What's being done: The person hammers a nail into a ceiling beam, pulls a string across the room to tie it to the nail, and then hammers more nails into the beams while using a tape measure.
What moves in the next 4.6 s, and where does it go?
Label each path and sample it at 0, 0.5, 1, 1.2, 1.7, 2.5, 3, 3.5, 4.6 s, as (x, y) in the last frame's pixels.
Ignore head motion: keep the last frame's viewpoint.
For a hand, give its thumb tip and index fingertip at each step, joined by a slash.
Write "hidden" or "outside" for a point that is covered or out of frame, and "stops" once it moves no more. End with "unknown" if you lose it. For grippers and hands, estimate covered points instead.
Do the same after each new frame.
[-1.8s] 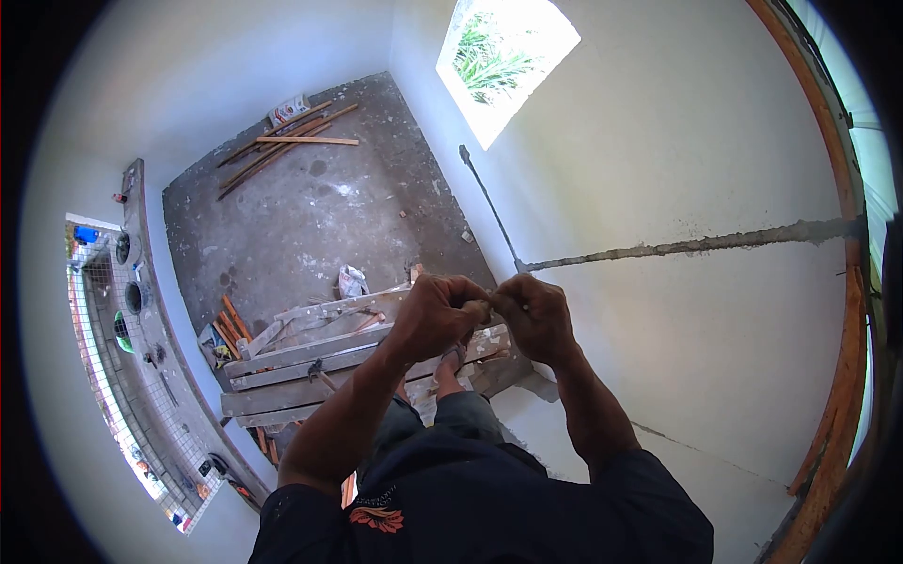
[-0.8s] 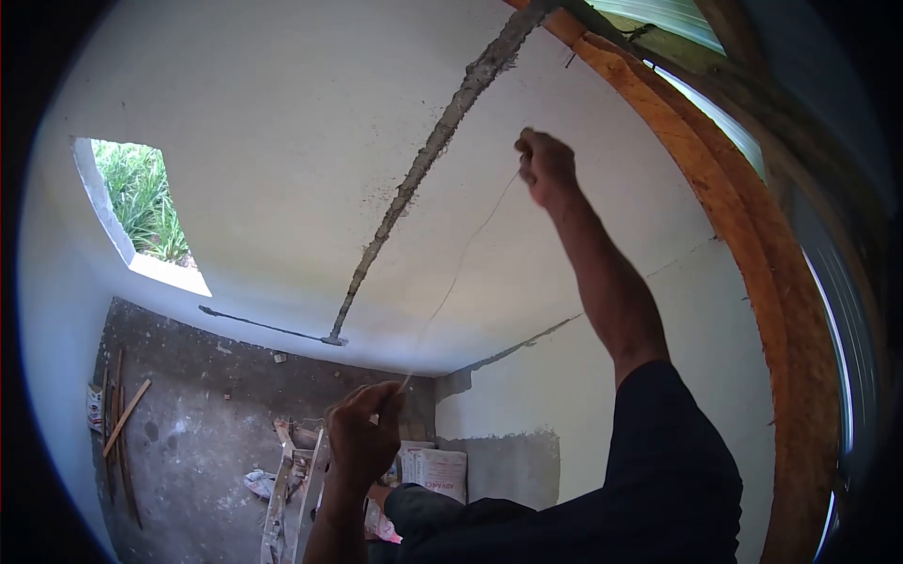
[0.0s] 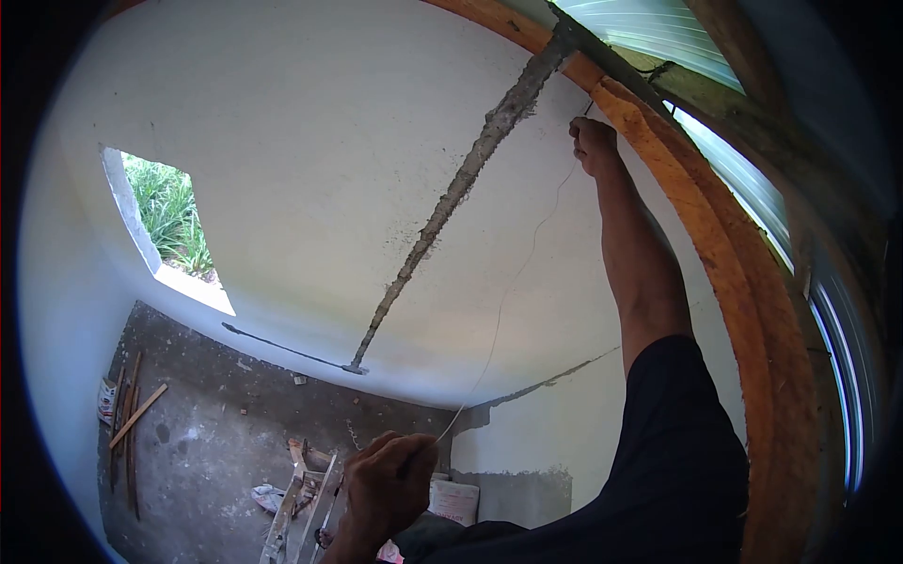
thin white string: (505, 296) (514, 297) (530, 329) (527, 328) (524, 306) (507, 304) (392, 406) hidden hidden
left hand: (430, 450)/(428, 443) (429, 472)/(431, 459) (408, 555)/(421, 543) (422, 541)/(434, 529) (426, 522)/(432, 509) (404, 508)/(407, 494) outside outside unknown
right hand: (575, 127)/(576, 130) (587, 107)/(590, 109) (582, 110)/(586, 110) (581, 102)/(585, 106) (586, 104)/(599, 109) (582, 102)/(587, 102) (554, 134)/(540, 131) (195, 427)/(190, 415) unknown

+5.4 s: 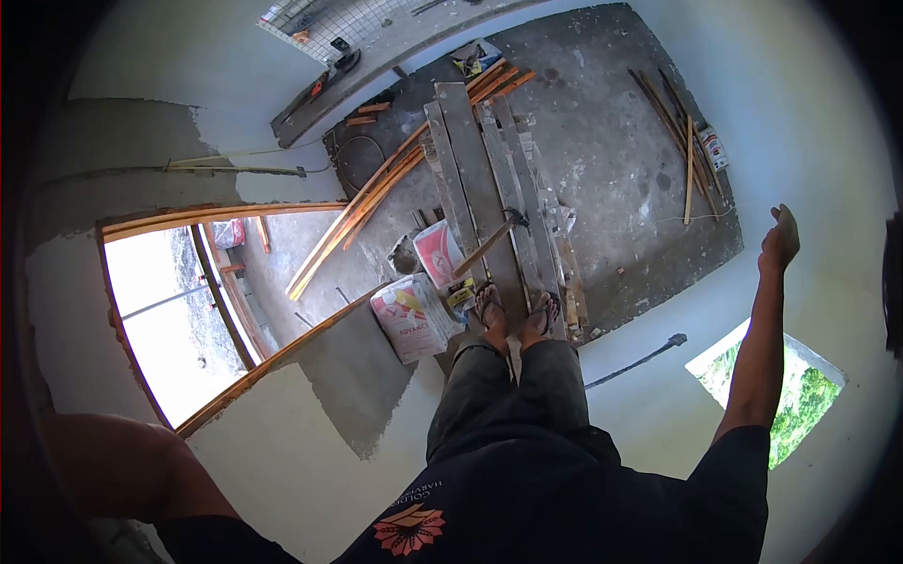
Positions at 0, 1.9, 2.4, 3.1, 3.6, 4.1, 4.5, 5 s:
claw hammer with wooden handle: (488, 244) (488, 244) (488, 244) (488, 244) (491, 236) (487, 244) (491, 243) (434, 216)

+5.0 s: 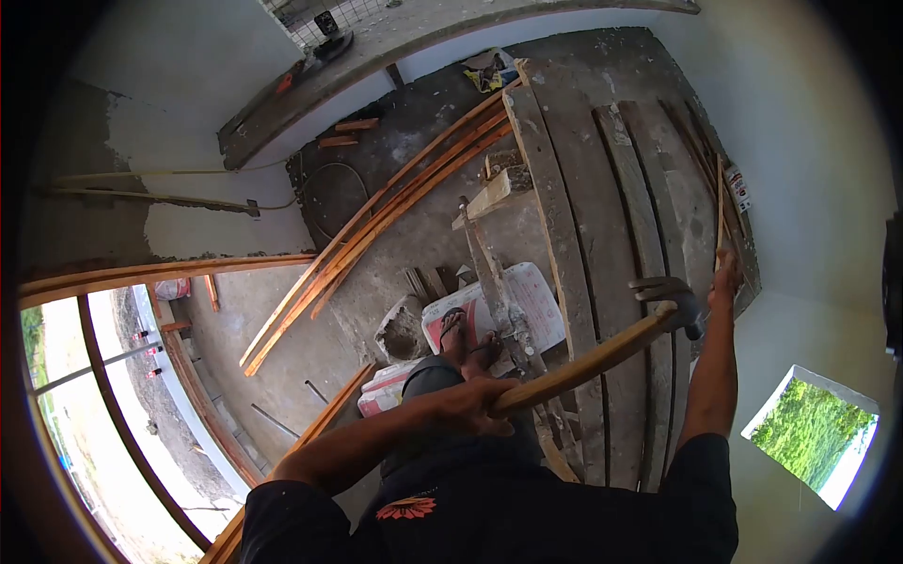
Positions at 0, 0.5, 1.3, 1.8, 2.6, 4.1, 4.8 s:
claw hammer with wooden handle: (604, 355) (311, 352) (579, 71) (588, 71) outside outside outside
thin white string: hidden (702, 276) (711, 262) (695, 240) hidden (601, 82) hidden
left hand: (513, 431)/(525, 400) (330, 403)/(317, 397) (559, 90)/(558, 75) (555, 96)/(561, 79) outside/(483, 1) outside outside
right hand: (730, 253)/(723, 248) (666, 230)/(668, 231) (679, 198)/(673, 213) (679, 202)/(674, 213) (621, 111)/(613, 120) (584, 72)/(583, 87) outside

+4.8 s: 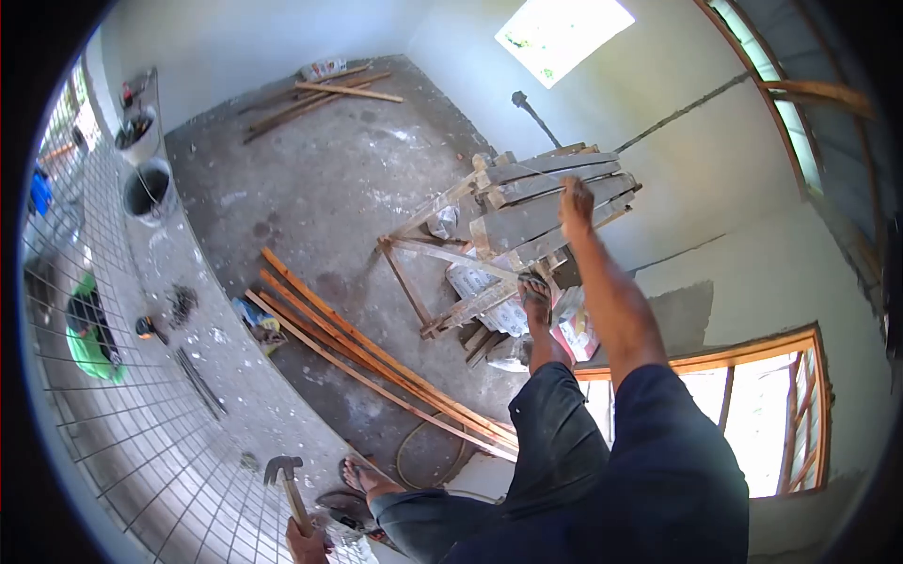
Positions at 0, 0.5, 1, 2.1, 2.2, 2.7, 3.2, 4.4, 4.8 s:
claw hammer with wooden handle: (295, 501) (351, 455) (519, 275) hidden hidden hidden hidden hidden hidden
left hand: (323, 530)/(310, 520) (376, 488)/(364, 477) (548, 325)/(539, 307) unknown
right hand: (561, 190)/(560, 181) (693, 59)/(685, 64) unknown

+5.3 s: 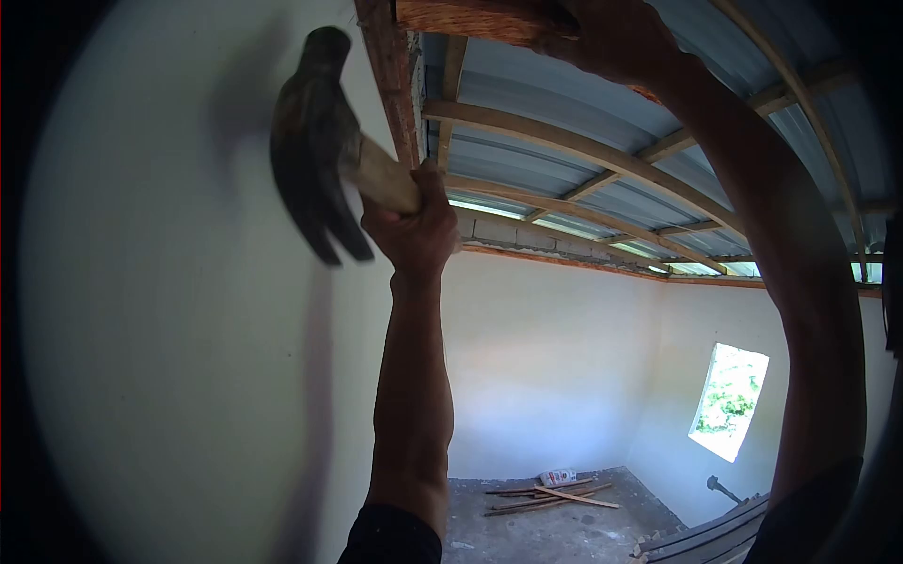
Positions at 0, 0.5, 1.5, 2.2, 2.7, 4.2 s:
claw hammer with wooden handle: (367, 169) (363, 122) (372, 140) (347, 190) (410, 105) (460, 363)
left hand: (428, 164)/(417, 180) (407, 142)/(399, 155) (419, 159)/(416, 167) (418, 135)/(396, 130) (433, 136)/(418, 125) (484, 337)/(468, 331)
right hand: (552, 49)/(572, 11) (596, 64)/(628, 8) (605, 73)/(643, 37) (604, 73)/(642, 34) (603, 77)/(646, 44) (587, 304)/(615, 254)

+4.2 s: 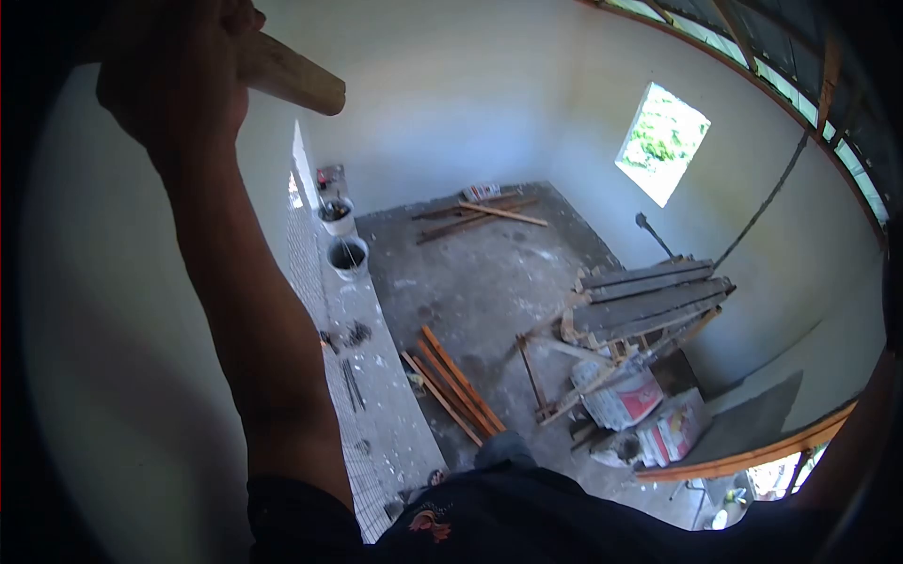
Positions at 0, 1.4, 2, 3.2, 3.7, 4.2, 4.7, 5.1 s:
claw hammer with wooden handle: (233, 54) (403, 358) (590, 307) (599, 300) (599, 300) (599, 300) (599, 300) hidden
thin white string: hidden hidden hidden (607, 350) (605, 360) (633, 265) (599, 275) (727, 152)
left hand: outside (414, 380)/(407, 381) (578, 329)/(571, 322) (545, 352)/(545, 344) (550, 362)/(551, 356) (614, 281)/(612, 281) (566, 290)/(565, 291) (598, 171)/(600, 165)

